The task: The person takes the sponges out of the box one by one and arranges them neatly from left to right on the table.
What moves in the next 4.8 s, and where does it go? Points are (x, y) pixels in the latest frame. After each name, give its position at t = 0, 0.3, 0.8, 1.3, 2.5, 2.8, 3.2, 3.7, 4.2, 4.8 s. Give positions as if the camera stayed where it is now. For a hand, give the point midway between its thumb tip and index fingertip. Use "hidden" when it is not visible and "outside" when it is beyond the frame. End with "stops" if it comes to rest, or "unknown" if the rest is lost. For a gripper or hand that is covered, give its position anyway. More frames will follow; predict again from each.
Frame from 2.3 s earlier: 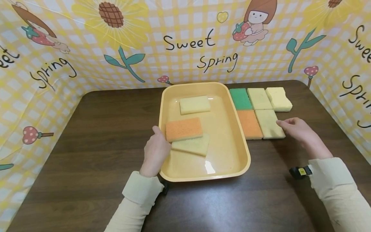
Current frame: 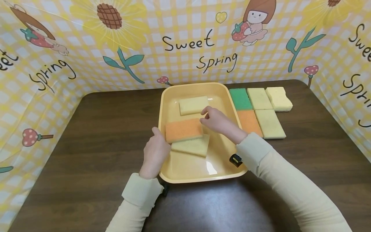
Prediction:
orange sponge: (184, 130) (184, 130) (184, 130) (185, 132) (185, 133) (185, 133) (186, 134) (190, 133) (192, 127) (197, 115)
right hand: (195, 117) (191, 119) (188, 119) (187, 123) (187, 126) (188, 130) (189, 130) (193, 129) (196, 125) (201, 117)

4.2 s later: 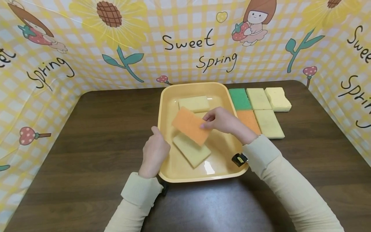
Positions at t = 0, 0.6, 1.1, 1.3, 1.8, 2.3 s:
orange sponge: (192, 126) (197, 115) (207, 110) (214, 108) (232, 109) (257, 104)
right hand: (196, 124) (201, 117) (211, 113) (217, 112) (236, 113) (259, 109)

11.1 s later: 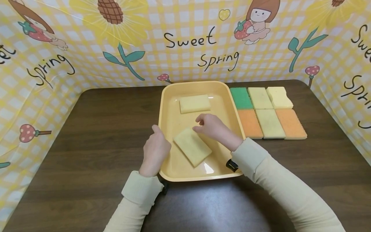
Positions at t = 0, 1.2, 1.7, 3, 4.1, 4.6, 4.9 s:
pale yellow sponge: (192, 147) (193, 147) (193, 148) (192, 146) (206, 121) (218, 117) (223, 117)
right hand: (188, 124) (192, 139) (189, 140) (186, 132) (206, 110) (217, 106) (222, 107)

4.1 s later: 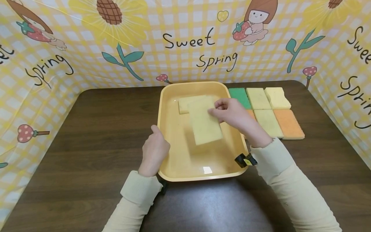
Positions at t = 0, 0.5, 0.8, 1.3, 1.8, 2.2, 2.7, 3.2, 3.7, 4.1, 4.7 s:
pale yellow sponge: (205, 121) (216, 117) (222, 117) (234, 120) (246, 127) (255, 129) (263, 137) (262, 149) (260, 156) stops
right hand: (205, 110) (215, 107) (221, 107) (233, 110) (246, 118) (254, 121) (263, 127) (261, 139) (258, 147) (257, 150) (255, 150)

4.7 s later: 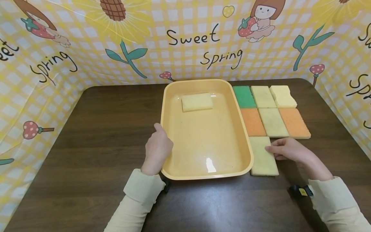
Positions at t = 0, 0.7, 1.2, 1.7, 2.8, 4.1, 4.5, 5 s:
right hand: (260, 149) (260, 148) (260, 149) (260, 148) (241, 105) (205, 97) (204, 106) (205, 106)

